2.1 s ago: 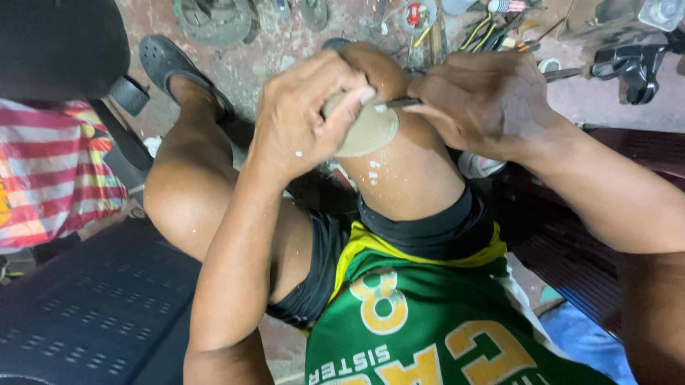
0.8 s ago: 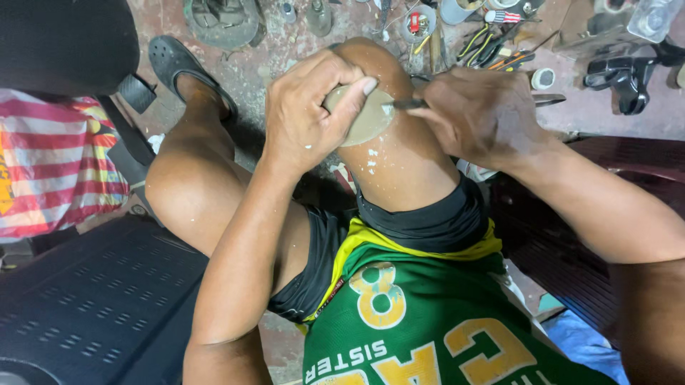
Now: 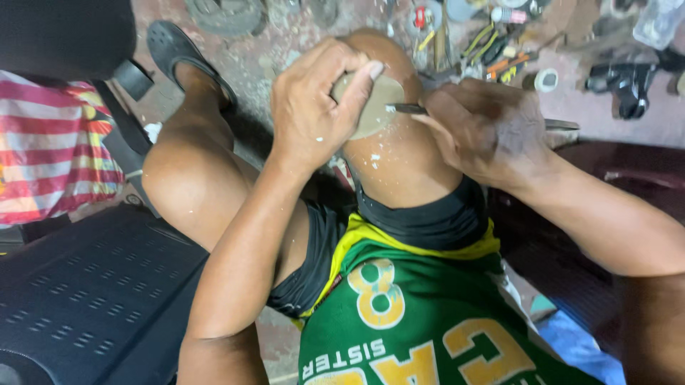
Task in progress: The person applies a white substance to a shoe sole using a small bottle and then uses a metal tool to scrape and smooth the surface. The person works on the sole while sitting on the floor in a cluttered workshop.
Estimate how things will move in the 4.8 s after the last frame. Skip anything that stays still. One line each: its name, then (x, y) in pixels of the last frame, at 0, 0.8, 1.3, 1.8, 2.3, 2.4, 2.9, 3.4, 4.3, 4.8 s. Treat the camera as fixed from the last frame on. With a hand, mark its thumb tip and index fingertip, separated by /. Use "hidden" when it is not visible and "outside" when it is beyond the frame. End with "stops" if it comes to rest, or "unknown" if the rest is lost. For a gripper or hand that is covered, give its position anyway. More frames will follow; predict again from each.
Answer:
beige shoe sole: (374, 108) (372, 105) (371, 115) (373, 111) (368, 109) (374, 111) (361, 106) (359, 101) (356, 87) (355, 80)
dark metal pincers: (416, 109) (417, 91) (418, 88) (419, 91) (425, 101) (455, 69) (445, 64) (410, 85) (404, 56) (395, 96)
left hand: (372, 68)/(355, 71) (371, 62)/(357, 68) (374, 78)/(363, 76) (370, 75)/(361, 75) (378, 76)/(360, 67) (378, 81)/(359, 72) (354, 48)/(354, 39) (342, 47)/(347, 38) (345, 16)/outside outside
right hand: (420, 111)/(442, 110) (420, 108)/(438, 103) (423, 97)/(444, 90) (420, 108)/(435, 95) (441, 109)/(447, 98) (456, 83)/(474, 75) (441, 80)/(458, 58) (409, 93)/(420, 85) (400, 72)/(425, 58) (403, 100)/(428, 97)

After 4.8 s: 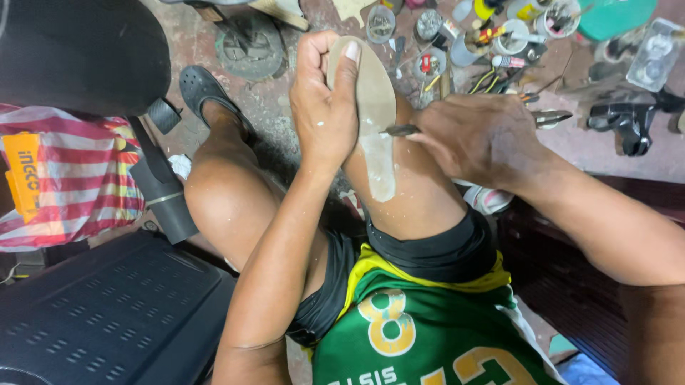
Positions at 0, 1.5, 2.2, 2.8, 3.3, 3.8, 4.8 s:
beige shoe sole: (374, 115) (374, 101) (376, 105) (376, 102) (380, 107) (378, 100) (394, 108)
dark metal pincers: (409, 130) (410, 138) (402, 119) (425, 120) (416, 115) (432, 125) (414, 143)
left hand: (347, 47)/(337, 42) (352, 46)/(362, 31) (357, 43)/(372, 36) (353, 47)/(369, 37) (369, 57)/(372, 36) (360, 43)/(373, 29) (384, 53)/(402, 47)
right hand: (416, 134)/(439, 133) (419, 145)/(436, 139) (420, 121)/(434, 118) (427, 142)/(437, 121) (416, 118)/(435, 115) (430, 133)/(440, 128) (435, 148)/(427, 135)

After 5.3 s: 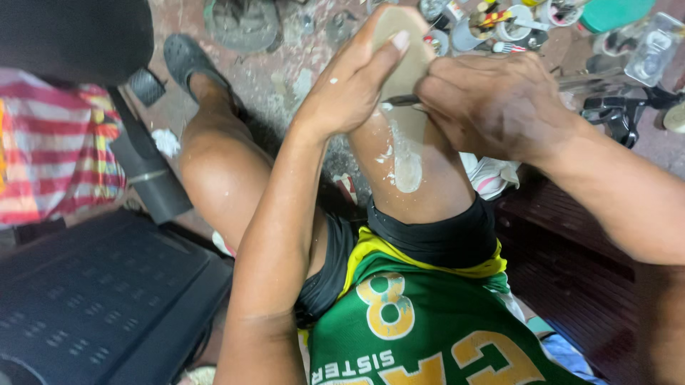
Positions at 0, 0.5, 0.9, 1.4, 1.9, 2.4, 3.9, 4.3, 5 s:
beige shoe sole: (404, 90) (405, 84) (402, 89) (406, 85) (402, 86) (397, 77) (390, 57) stops
dark metal pincers: (410, 99) (410, 119) (409, 134) (442, 99) (410, 132) (403, 123) (432, 87) (421, 94) (422, 123)
left hand: (401, 40)/(417, 22) (402, 33)/(418, 12) (398, 36)/(415, 24) (401, 35)/(419, 16) (396, 31)/(417, 22) (391, 26)/(409, 11) (398, 8)/(409, 3) (409, 23)/(415, 27) (402, 15)/(412, 29)
right hand: (426, 101)/(438, 96) (446, 140)/(435, 117) (449, 157)/(427, 126) (440, 107)/(456, 105) (440, 139)/(434, 124) (423, 132)/(432, 124) (438, 95)/(450, 88) (442, 101)/(424, 73) (446, 127)/(439, 116)

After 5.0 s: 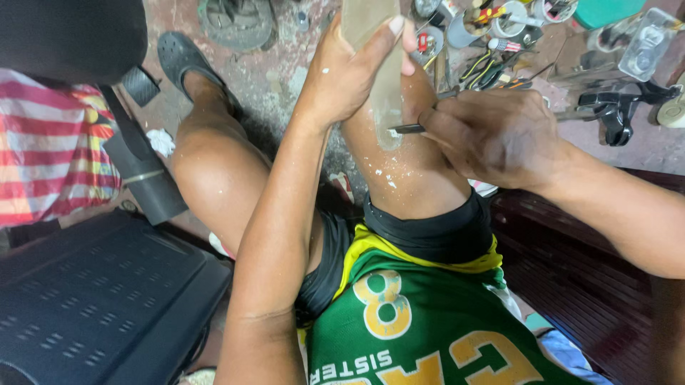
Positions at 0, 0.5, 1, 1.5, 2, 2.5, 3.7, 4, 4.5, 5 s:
beige shoe sole: (385, 62) (382, 64) (383, 65) (399, 73) (394, 70) (395, 70) (380, 67) (380, 69) (380, 61) (388, 68)
dark metal pincers: (414, 128) (405, 113) (410, 124) (400, 113) (395, 154) (396, 107) (417, 100) (408, 121) (415, 129) (400, 103)
left hand: (395, 21)/(405, 35) (395, 24)/(402, 35) (395, 20)/(404, 34) (416, 22)/(423, 47) (403, 17)/(416, 41) (408, 19)/(421, 46) (395, 38)/(408, 38) (388, 28)/(401, 44) (388, 24)/(401, 39) (403, 27)/(408, 50)
right hand: (438, 133)/(431, 122) (429, 117)/(436, 117) (438, 128)/(431, 123) (423, 116)/(424, 113) (422, 163)/(426, 148) (420, 114)/(423, 108) (425, 113)/(449, 107) (433, 126)/(428, 111) (432, 133)/(441, 133) (413, 110)/(428, 113)

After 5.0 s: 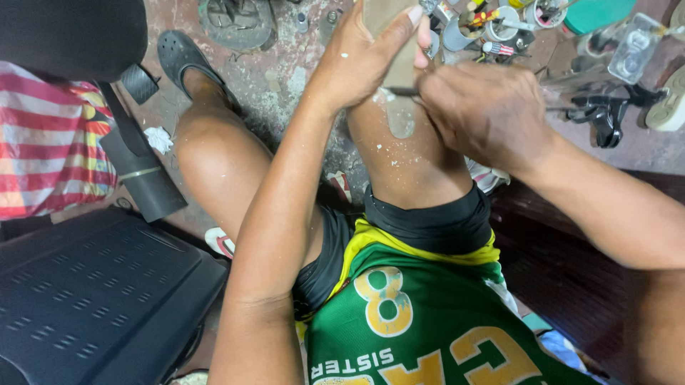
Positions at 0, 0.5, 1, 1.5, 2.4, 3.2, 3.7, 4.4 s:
beige shoe sole: (400, 56) (401, 55) (397, 53) (395, 48) (388, 46) (390, 49) (393, 51) (415, 51)
dark metal pincers: (411, 92) (415, 120) (415, 121) (418, 126) (419, 130) (422, 94) (414, 111) (419, 103)
left hand: (417, 14)/(421, 38) (417, 10)/(426, 25) (409, 10)/(419, 20) (409, 9)/(416, 27) (410, 21)/(419, 24) (410, 13)/(416, 24) (415, 5)/(423, 15) (436, 13)/(441, 25)
right hand: (424, 99)/(440, 102) (446, 130)/(437, 120) (445, 129)/(440, 125) (447, 132)/(446, 128) (444, 135)/(443, 130) (445, 100)/(451, 103) (431, 120)/(441, 111) (433, 112)/(446, 105)

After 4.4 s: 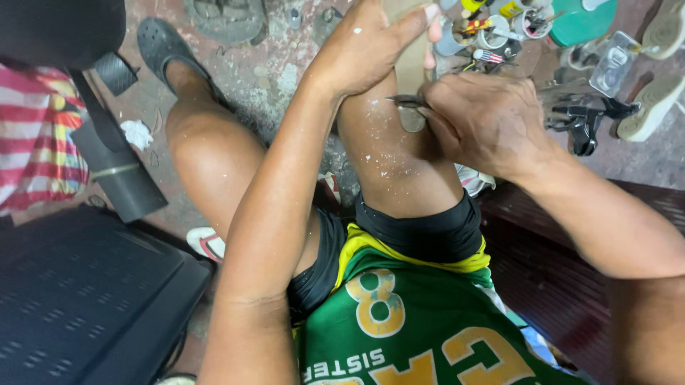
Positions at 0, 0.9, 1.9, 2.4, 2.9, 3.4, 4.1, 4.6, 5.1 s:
beige shoe sole: (411, 51) (401, 51) (214, 28) (149, 6) (193, 45) (193, 45) (197, 52) (193, 43) (205, 47)
dark metal pincers: (414, 102) (426, 107) (356, 60) (315, 74) (313, 93) (311, 105) (317, 105) (326, 88) (307, 102)
left hand: (432, 16)/(437, 28) (424, 58)/(429, 50) (172, 39)/outside (88, 5)/(216, 22) (125, 54)/(234, 56) (136, 57)/(239, 63) (135, 48)/(228, 59) (133, 51)/(239, 64) (146, 48)/(238, 60)
right hand: (428, 111)/(440, 105) (437, 121)/(443, 103) (324, 91)/(324, 72) (309, 90)/(309, 85) (303, 105)/(304, 84) (311, 119)/(315, 98) (312, 113)/(320, 109) (308, 99)/(316, 79) (298, 128)/(304, 92)

